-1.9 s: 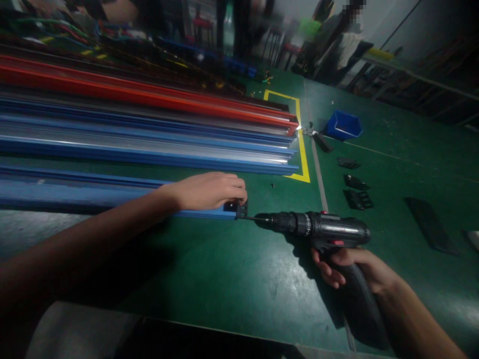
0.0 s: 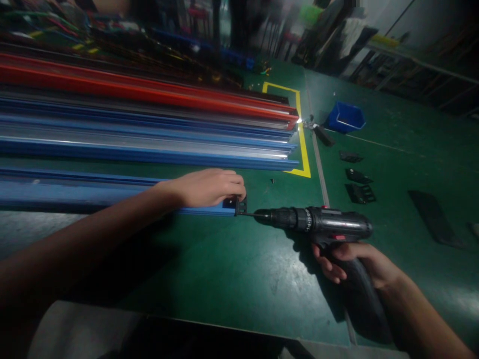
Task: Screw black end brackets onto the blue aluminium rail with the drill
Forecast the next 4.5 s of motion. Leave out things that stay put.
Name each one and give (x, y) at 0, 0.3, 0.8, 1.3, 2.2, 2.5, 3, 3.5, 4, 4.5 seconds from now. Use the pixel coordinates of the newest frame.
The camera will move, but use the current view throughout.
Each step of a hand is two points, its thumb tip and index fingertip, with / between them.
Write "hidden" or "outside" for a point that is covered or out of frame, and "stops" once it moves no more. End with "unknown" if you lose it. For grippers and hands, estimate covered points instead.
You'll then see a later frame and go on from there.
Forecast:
blue aluminium rail: (97, 192) (100, 192) (105, 192) (110, 191) (111, 191) (111, 191) (114, 191) (119, 190) stops

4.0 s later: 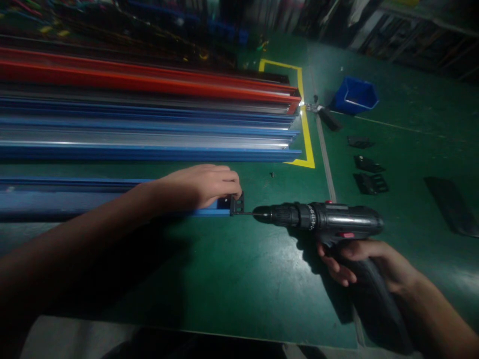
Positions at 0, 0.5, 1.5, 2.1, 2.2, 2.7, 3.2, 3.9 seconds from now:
blue aluminium rail: (94, 196) (91, 196) (79, 198) (79, 198) (80, 198) (81, 197) (86, 197) (80, 198)

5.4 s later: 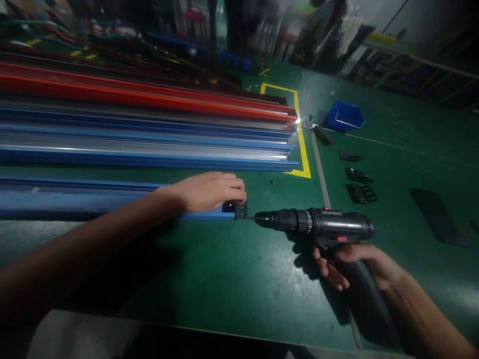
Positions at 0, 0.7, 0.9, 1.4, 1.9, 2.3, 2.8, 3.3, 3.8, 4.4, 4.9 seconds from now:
blue aluminium rail: (97, 198) (88, 200) (86, 199) (71, 201) (45, 202) (57, 205) (55, 204) (80, 199) (87, 199) (75, 201) (71, 200)
left hand: (227, 194)/(239, 206) (231, 195)/(240, 206) (230, 195)/(240, 206) (230, 195)/(239, 207) (230, 195)/(238, 208) (237, 199)/(240, 208) (239, 200)/(243, 207) (237, 199)/(239, 210) (232, 196)/(239, 209) (237, 199)/(239, 209) (239, 200)/(238, 209)

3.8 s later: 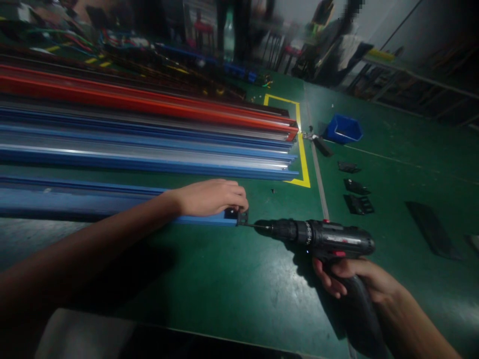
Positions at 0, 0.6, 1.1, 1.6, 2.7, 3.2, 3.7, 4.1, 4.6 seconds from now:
blue aluminium rail: (99, 202) (89, 204) (85, 203) (89, 203) (98, 203) (100, 202) (102, 202) (111, 200) (131, 195)

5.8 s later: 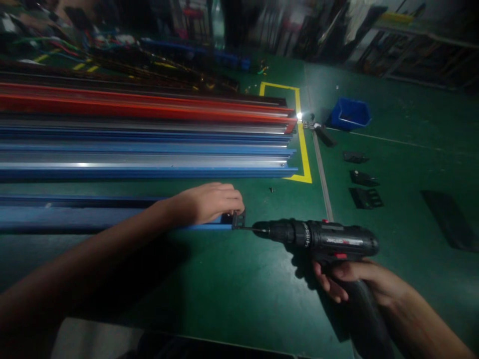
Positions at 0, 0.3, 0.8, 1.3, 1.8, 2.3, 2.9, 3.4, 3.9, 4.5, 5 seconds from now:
black cordless drill: (332, 240) (331, 240) (332, 240) (329, 239) (330, 239) (327, 236) (313, 205) (312, 209) stops
blue aluminium rail: (96, 214) (88, 217) (84, 219) (66, 222) (70, 223) (59, 220) (28, 216) (29, 220) (42, 217) (55, 214) (62, 211)
black end bracket: (238, 220) (238, 220) (237, 220) (238, 219) (237, 220) (235, 216) (225, 202) stops
left hand: (228, 207)/(239, 217) (230, 206)/(237, 217) (230, 207)/(238, 217) (231, 208)/(238, 218) (231, 207)/(237, 218) (231, 205)/(233, 214) (220, 191)/(223, 201) stops
right hand: (340, 274)/(319, 271) (336, 272)/(319, 272) (336, 273)/(321, 271) (336, 274)/(318, 269) (334, 269)/(317, 268) (332, 266)/(313, 265) (320, 226)/(302, 231) (319, 226)/(296, 233) (318, 227)/(296, 232) (318, 230)/(299, 234) (314, 231)/(303, 238)

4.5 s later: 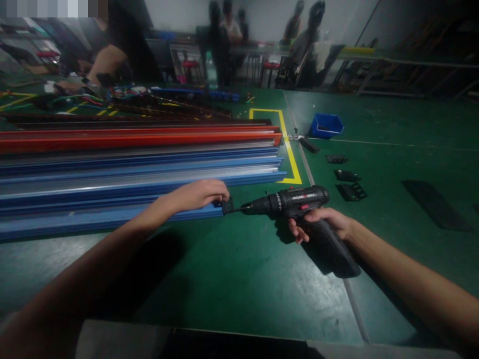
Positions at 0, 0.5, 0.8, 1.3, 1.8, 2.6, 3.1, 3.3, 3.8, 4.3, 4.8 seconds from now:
blue aluminium rail: (97, 219) (101, 217) (101, 218) (99, 218) (99, 218) (102, 218) stops

